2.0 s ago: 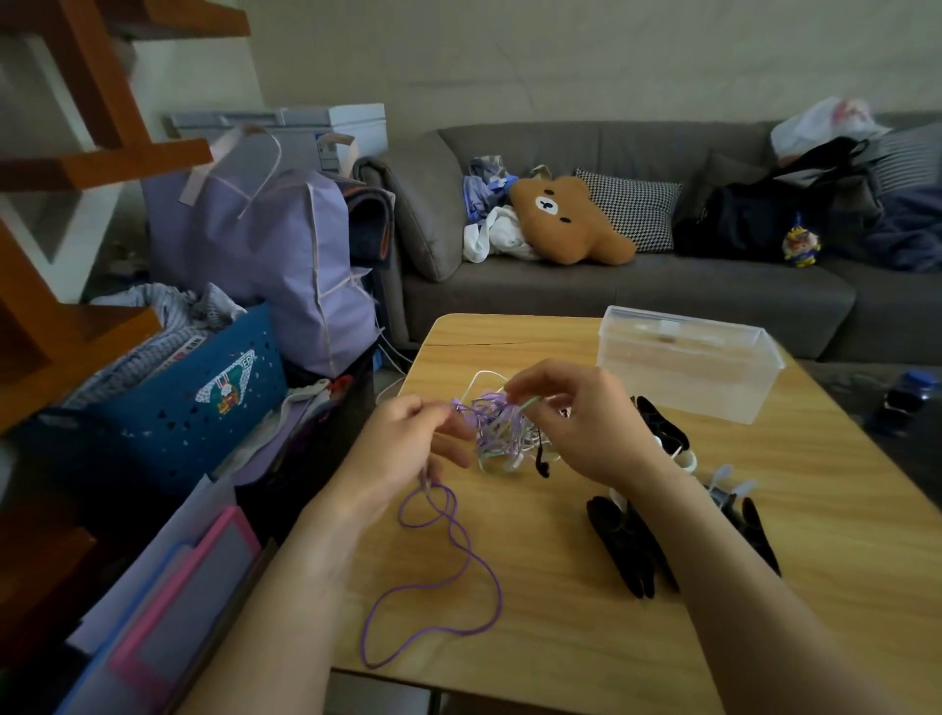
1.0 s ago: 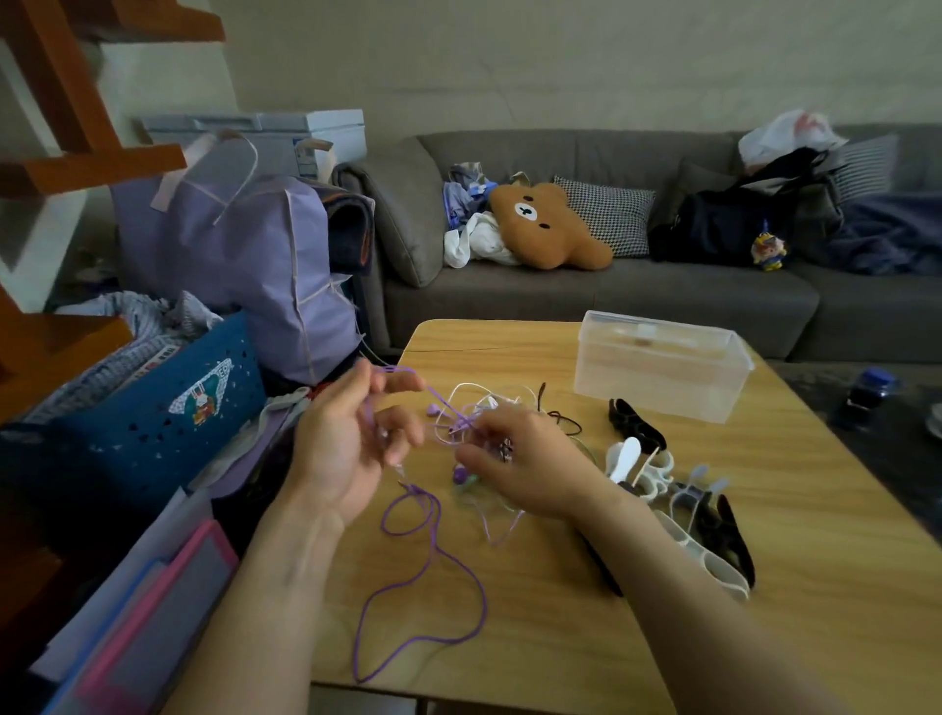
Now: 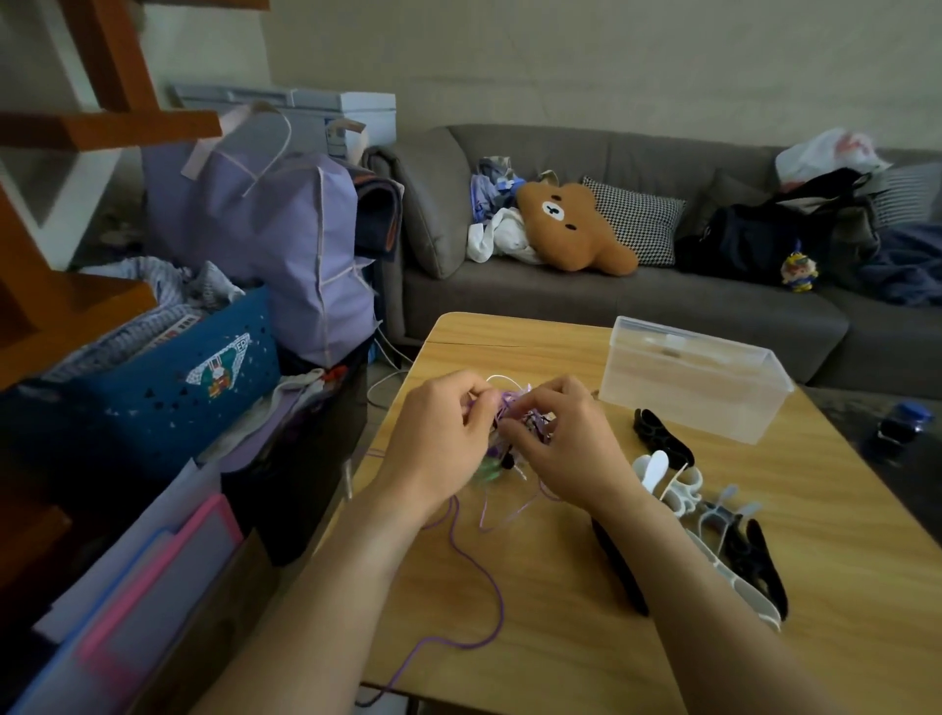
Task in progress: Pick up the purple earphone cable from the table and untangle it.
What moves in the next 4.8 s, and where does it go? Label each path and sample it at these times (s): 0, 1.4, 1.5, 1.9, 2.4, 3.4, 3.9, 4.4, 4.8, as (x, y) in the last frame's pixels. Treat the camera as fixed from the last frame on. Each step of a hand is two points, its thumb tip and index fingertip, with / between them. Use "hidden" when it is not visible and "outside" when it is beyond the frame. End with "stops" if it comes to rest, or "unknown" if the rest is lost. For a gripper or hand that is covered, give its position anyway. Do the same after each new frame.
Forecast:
tangled bundle of multicolored earphones: (508, 435) (530, 461) (529, 460) (528, 425) (533, 435) (515, 442) (515, 446) (522, 451) (523, 453)
left hand: (492, 388)/(495, 406) (509, 443)/(499, 452) (498, 429)/(493, 440) (474, 389)/(482, 404) (516, 388)/(503, 393) (503, 392)/(511, 410) (496, 407)/(494, 426) (490, 398)/(498, 434) (484, 385)/(495, 423)
right hand: (499, 421)/(505, 414) (510, 436)/(511, 426) (504, 437)/(500, 419) (520, 403)/(528, 388) (549, 389)/(548, 380) (518, 413)/(526, 396) (535, 410)/(539, 402) (552, 417)/(534, 405) (525, 397)/(531, 392)

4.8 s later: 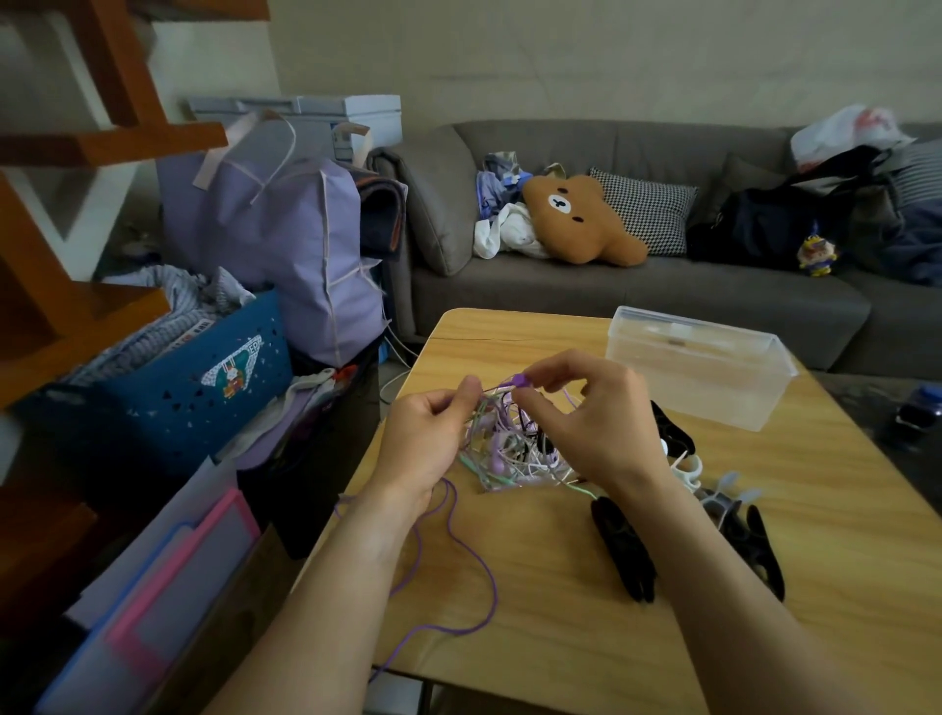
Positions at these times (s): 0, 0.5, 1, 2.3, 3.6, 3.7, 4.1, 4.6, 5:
purple earphone cable: (446, 489) (441, 490) (440, 491) (435, 492) (432, 493) (432, 495) (406, 504) (408, 502) (412, 499)
tangled bundle of multicolored earphones: (515, 442) (497, 445) (513, 449) (484, 452) (506, 454) (506, 455) (508, 459) (493, 465) (501, 472)
left hand: (477, 377)/(488, 414) (475, 384)/(487, 412) (470, 407)/(497, 386) (444, 391)/(450, 415) (479, 390)/(486, 395) (477, 388)/(484, 392) (435, 378)/(449, 392) (411, 355)/(424, 374) (422, 357)/(440, 375)
right hand: (516, 387)/(521, 382) (508, 388)/(508, 377) (538, 398)/(538, 379) (498, 432)/(504, 396) (515, 368)/(521, 371) (516, 374)/(517, 376) (460, 404)/(454, 376) (470, 387)/(475, 392) (466, 403)/(469, 413)

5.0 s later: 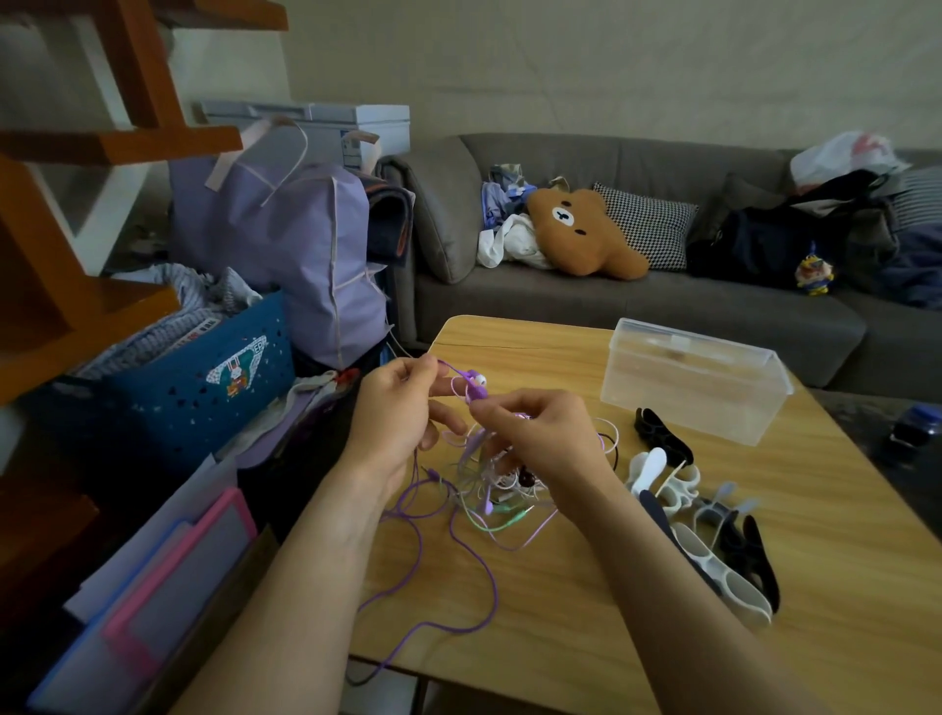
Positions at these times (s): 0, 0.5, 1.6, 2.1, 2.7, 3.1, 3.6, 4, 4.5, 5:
purple earphone cable: (417, 498) (411, 501) (392, 513) (444, 486) (535, 432) (526, 408) (515, 432) (515, 433) (491, 423) (480, 447)
tangled bundle of multicolored earphones: (508, 472) (511, 479) (551, 438) stops
left hand: (430, 360)/(447, 378) (448, 371)/(460, 391) (361, 364)/(369, 385) (454, 443)/(393, 488) (527, 431)/(531, 467) (495, 371)/(497, 401) (521, 383)/(541, 392) (509, 373)/(515, 403) (408, 325)/(429, 343) (467, 365)/(480, 365)
right hand: (472, 406)/(475, 416) (459, 431)/(474, 384) (449, 522)/(460, 486) (492, 390)/(491, 398) (608, 312)/(607, 316) (654, 368)/(668, 382) (547, 355)/(542, 333) (534, 377)/(546, 393) (509, 390)/(494, 429) (489, 442)/(484, 482)

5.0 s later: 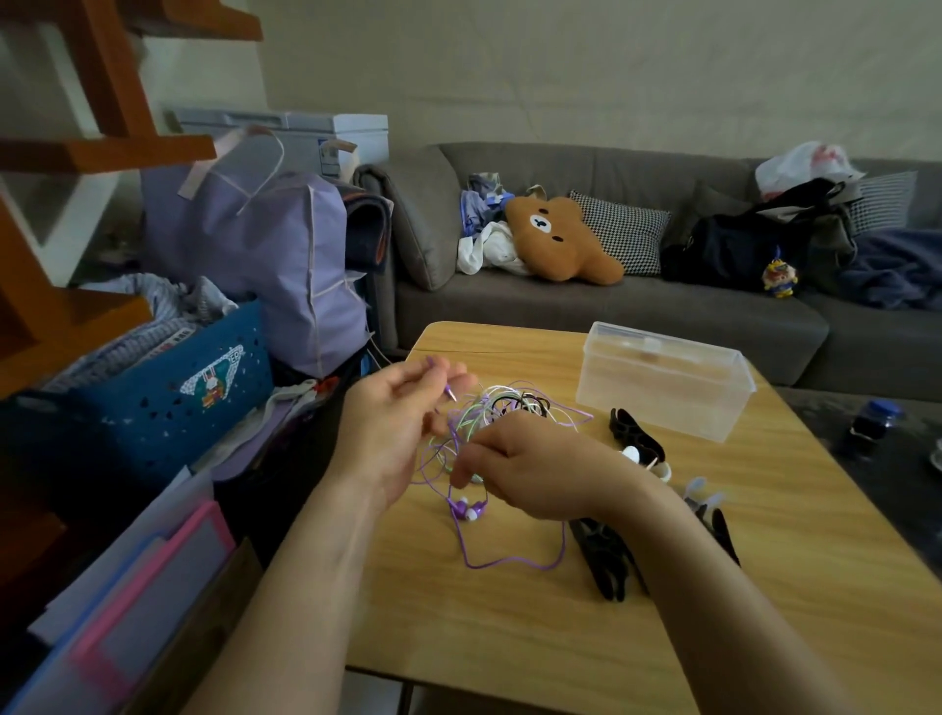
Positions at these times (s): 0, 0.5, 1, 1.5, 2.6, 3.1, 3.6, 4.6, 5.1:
purple earphone cable: (456, 450) (482, 439) (478, 428) (472, 435) (448, 411) (493, 448) (436, 364) (421, 373) (409, 368)
left hand: (443, 369)/(455, 369) (482, 398)/(497, 416) (466, 362)/(477, 359) (473, 373)/(492, 371) (432, 351)/(453, 341) (495, 393)/(483, 451) (398, 328)/(411, 319) (382, 337)/(367, 374) (333, 358)/(329, 383)
right hand: (465, 444)/(460, 484) (523, 369)/(537, 395) (496, 423)/(495, 453) (467, 401)/(476, 453) (448, 434)/(455, 457) (487, 414)/(509, 409) (505, 398)/(513, 418) (538, 428)/(554, 435) (659, 335)/(659, 338)

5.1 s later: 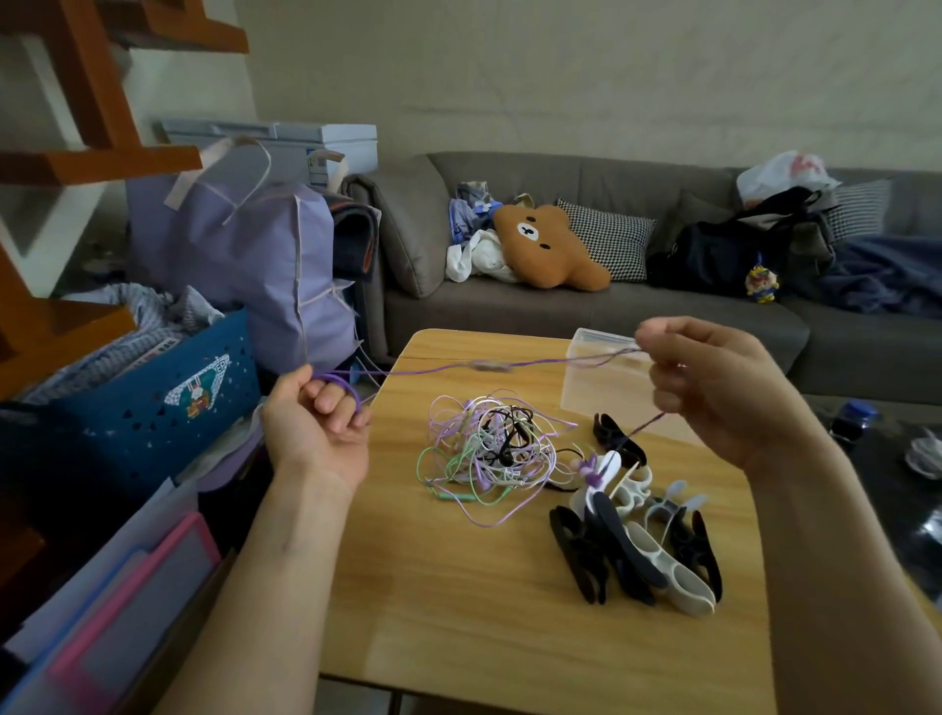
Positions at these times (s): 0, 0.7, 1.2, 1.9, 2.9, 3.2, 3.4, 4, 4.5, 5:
purple earphone cable: (390, 376) (495, 408) (502, 404) (453, 385) (431, 366) (504, 398) (498, 429) (412, 423) (460, 438) (441, 440)
left hand: (316, 367)/(311, 392) (486, 389)/(480, 435) (490, 375)/(474, 419) (492, 401)/(475, 359) (455, 367)/(442, 334) (502, 378)/(494, 421) (495, 389)/(473, 445) (407, 384)/(407, 374) (466, 414)/(441, 458) (433, 381)/(437, 424)
right hand: (634, 342)/(633, 344) (522, 389)/(521, 376) (523, 380)/(544, 412) (514, 414)/(509, 425) (538, 401)/(552, 446) (524, 370)/(524, 414) (540, 360)/(536, 396) (469, 465)/(448, 468) (501, 466)/(489, 455) (488, 457)/(487, 410)

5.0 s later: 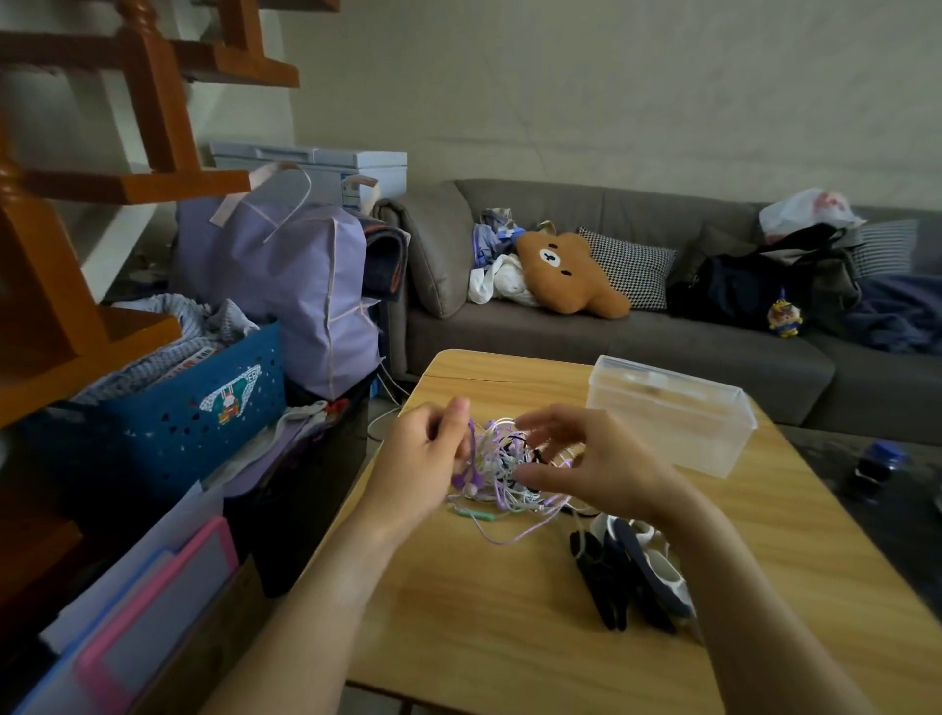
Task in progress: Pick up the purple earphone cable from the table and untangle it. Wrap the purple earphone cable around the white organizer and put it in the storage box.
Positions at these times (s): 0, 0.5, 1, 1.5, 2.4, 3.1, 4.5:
purple earphone cable: (469, 457) (512, 436) (475, 418) (429, 453) (507, 461) (702, 429) (599, 439)
white clip organizer: (601, 525) (601, 525) (601, 525) (601, 525) (601, 525) (601, 525) (564, 444)
left hand: (464, 400)/(466, 442) (504, 426)/(493, 468) (451, 384)/(486, 416) (414, 433)/(403, 447) (509, 446)/(505, 455) (577, 450)/(600, 449) (586, 445)/(585, 425)
right hand: (513, 476)/(513, 430) (535, 429)/(530, 433) (510, 408)/(486, 443) (435, 459)/(422, 440) (505, 463)/(509, 465) (715, 419)/(705, 423) (598, 436)/(601, 453)

